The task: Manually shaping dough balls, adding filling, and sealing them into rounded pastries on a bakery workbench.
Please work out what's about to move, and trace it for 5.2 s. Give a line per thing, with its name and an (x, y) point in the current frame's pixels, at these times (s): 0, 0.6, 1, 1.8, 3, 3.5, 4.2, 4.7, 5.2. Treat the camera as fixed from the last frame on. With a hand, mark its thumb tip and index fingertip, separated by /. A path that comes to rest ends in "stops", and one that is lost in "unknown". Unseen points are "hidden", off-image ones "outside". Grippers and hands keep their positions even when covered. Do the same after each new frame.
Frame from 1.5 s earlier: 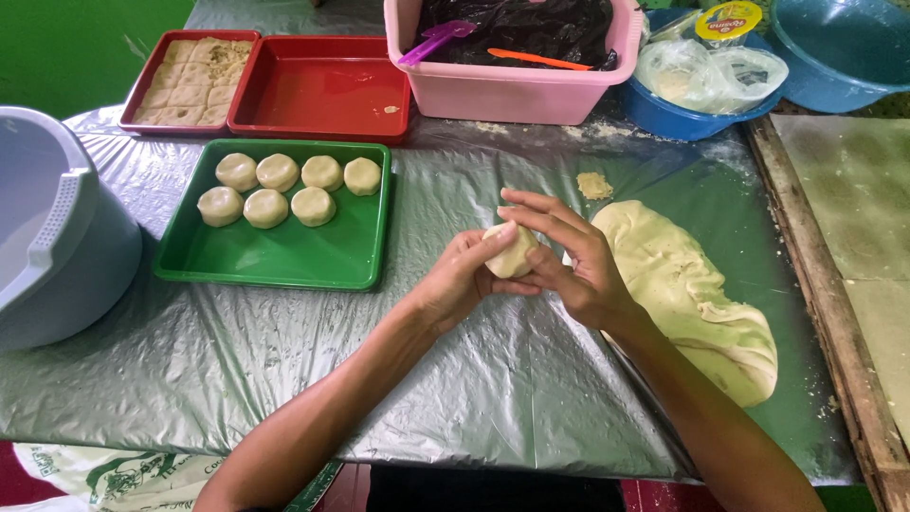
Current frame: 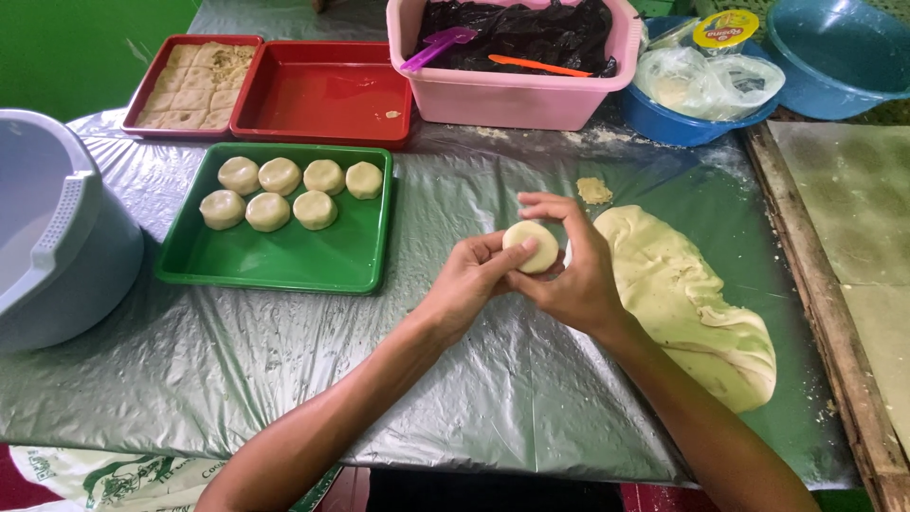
round filled dough ball: (530, 246) (534, 266) (535, 266) (515, 251) (518, 225) (462, 203) (334, 210) (340, 215) (331, 217)
left hand: (531, 240)/(542, 247) (543, 264)/(545, 271) (535, 248)/(543, 269) (542, 260)/(534, 257) (485, 211)/(504, 238) (527, 281)/(538, 278) (535, 316)/(542, 317) (526, 322)/(532, 335) (543, 317)/(546, 317)
right hand: (505, 260)/(523, 213) (489, 271)/(496, 243) (491, 274)/(499, 246) (504, 278)/(500, 216) (516, 249)/(519, 205) (471, 244)/(450, 166) (348, 226)/(325, 202) (344, 228)/(335, 200) (344, 226)/(344, 222)

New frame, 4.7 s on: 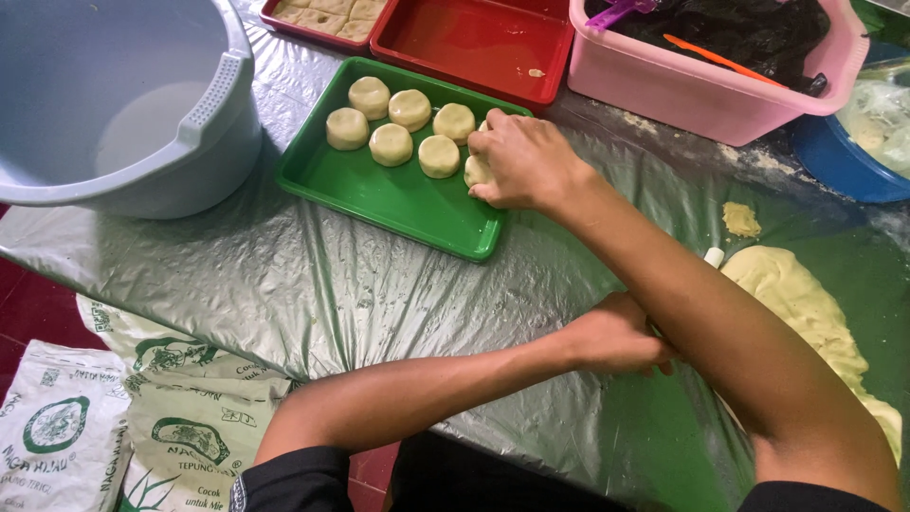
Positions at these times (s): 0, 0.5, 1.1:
left hand: (674, 354)/(665, 367) (696, 356)/(685, 353) (699, 358)/(690, 350)
right hand: (481, 187)/(480, 155) (494, 188)/(493, 184) (520, 170)/(509, 172)

